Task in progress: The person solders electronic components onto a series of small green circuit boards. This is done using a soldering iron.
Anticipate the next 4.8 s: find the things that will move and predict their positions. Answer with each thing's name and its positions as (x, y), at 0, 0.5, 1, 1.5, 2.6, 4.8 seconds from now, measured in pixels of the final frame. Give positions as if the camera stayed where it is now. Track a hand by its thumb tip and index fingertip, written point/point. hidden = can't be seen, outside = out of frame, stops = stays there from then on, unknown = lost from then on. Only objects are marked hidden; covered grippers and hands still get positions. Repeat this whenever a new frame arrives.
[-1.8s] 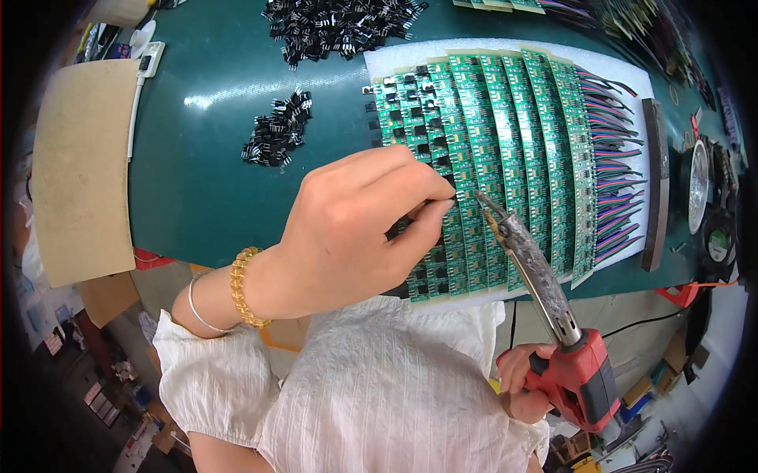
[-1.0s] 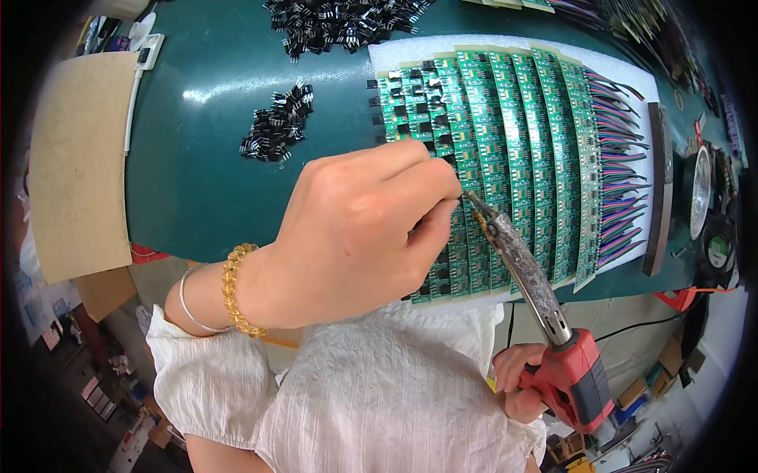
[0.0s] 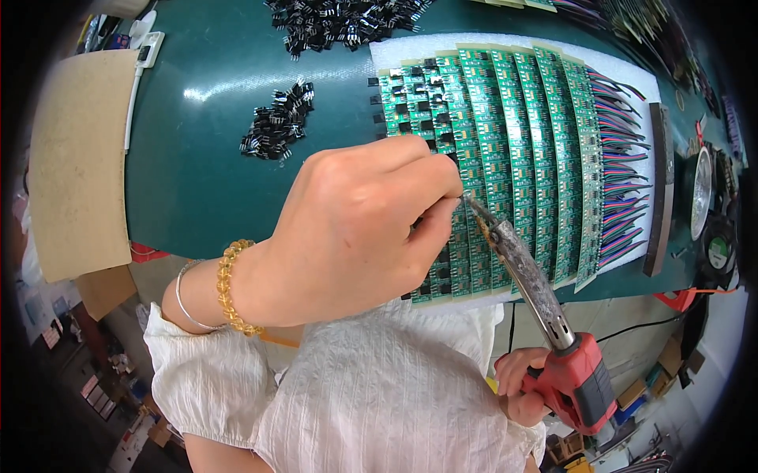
red soldering gun: (567, 351) (585, 346) (610, 320) (608, 315) (607, 279) (560, 361)
left hand: (427, 197)/(444, 190) (429, 197)/(443, 190) (422, 190)/(425, 186) (288, 62)/(281, 56) (466, 355)/(485, 349) (436, 214)/(449, 206)
right hand: (524, 420)/(527, 357) (540, 406)/(541, 339) (572, 390)/(573, 318) (571, 386)/(572, 316) (504, 348)/(558, 286) (520, 418)/(517, 353)

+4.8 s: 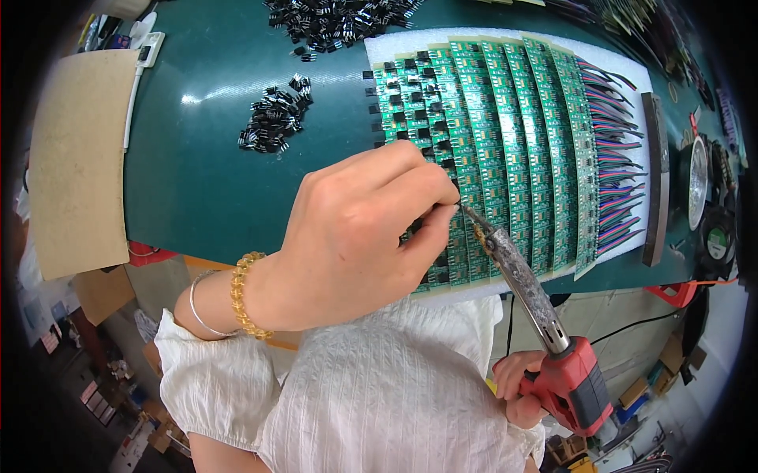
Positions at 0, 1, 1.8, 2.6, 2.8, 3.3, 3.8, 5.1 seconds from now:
red soldering gun: (561, 355) (608, 323) (601, 311) (605, 273) (601, 263) (608, 289) (576, 368) (562, 364)
left hand: (431, 204)/(444, 195) (349, 138)/(347, 129) (289, 58)/(281, 57) (472, 359)/(480, 348) (464, 359)/(496, 344) (441, 324)/(462, 311) (428, 220)/(445, 213) (432, 221)/(446, 213)
right hand: (522, 414)/(517, 348) (569, 391)/(573, 318) (565, 381)/(568, 311) (496, 345)/(548, 287) (494, 334)/(542, 297) (497, 340)/(549, 293) (521, 422)/(531, 364) (510, 399)/(503, 387)

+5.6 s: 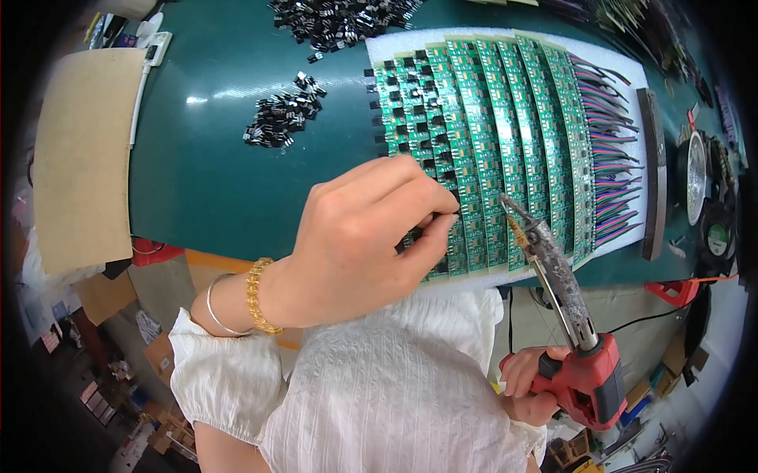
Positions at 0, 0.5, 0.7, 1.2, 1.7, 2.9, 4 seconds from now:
red soldering gun: (589, 350) (612, 318) (607, 311) (601, 302) (600, 297) (604, 259) (575, 371)
left hand: (434, 216)/(446, 206) (383, 152)/(381, 141) (311, 64)/(306, 57) (303, 60)/(291, 60) (315, 47)/(315, 41) (488, 330)/(502, 321) (437, 230)/(450, 223)
right hand: (526, 387)/(535, 353) (574, 386)/(577, 313) (571, 381)/(575, 313) (563, 374)/(565, 303) (554, 367)/(559, 299) (493, 321)/(556, 271) (531, 418)/(531, 366)

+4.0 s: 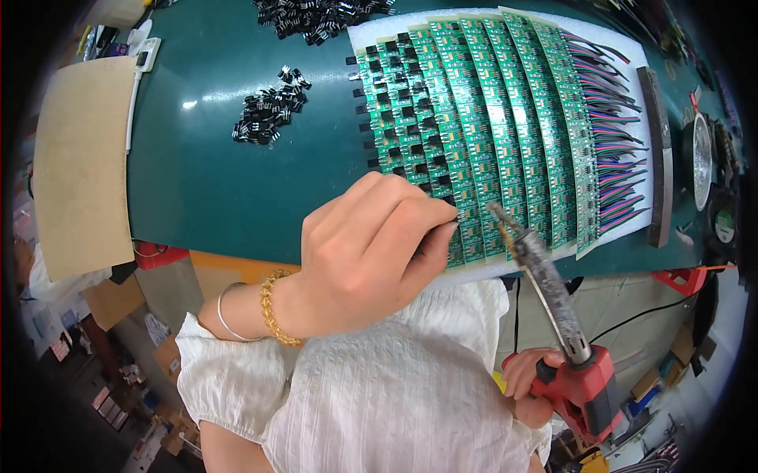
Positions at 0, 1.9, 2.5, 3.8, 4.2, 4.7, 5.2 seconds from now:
red soldering gun: (582, 363) (583, 358) (593, 342) (609, 294) (606, 290) stops
left hand: (428, 218)/(439, 209) (424, 219)/(432, 212) (425, 216)/(434, 211) (277, 71)/(265, 67) (277, 71)/(263, 69) (292, 78)/(288, 68) (354, 209)/(381, 192)
right hand: (536, 413)/(536, 358) (536, 417)/(542, 351) (555, 409)/(550, 332) (570, 365)/(574, 301) (566, 364)/(571, 293) (560, 364)/(568, 293) (538, 362)/(556, 301)

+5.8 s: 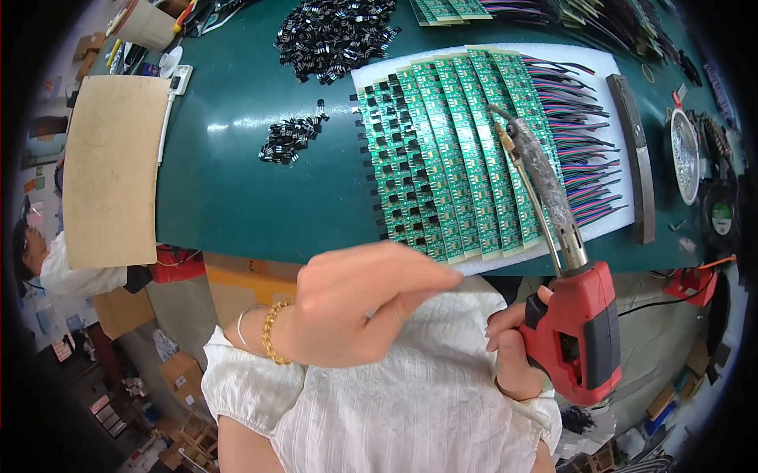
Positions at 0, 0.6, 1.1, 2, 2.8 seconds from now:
red soldering gun: (577, 274) (579, 265) (573, 273) (554, 367) (556, 369)
left hand: (416, 290)/(448, 276) (441, 341)/(465, 320) (426, 314)/(442, 300) (414, 237)/(423, 230) (415, 237)/(424, 230)
right hand: (492, 328)/(539, 288) (475, 331)/(533, 278) (473, 345)/(518, 287) (509, 405)/(507, 394) (516, 430)/(508, 374)

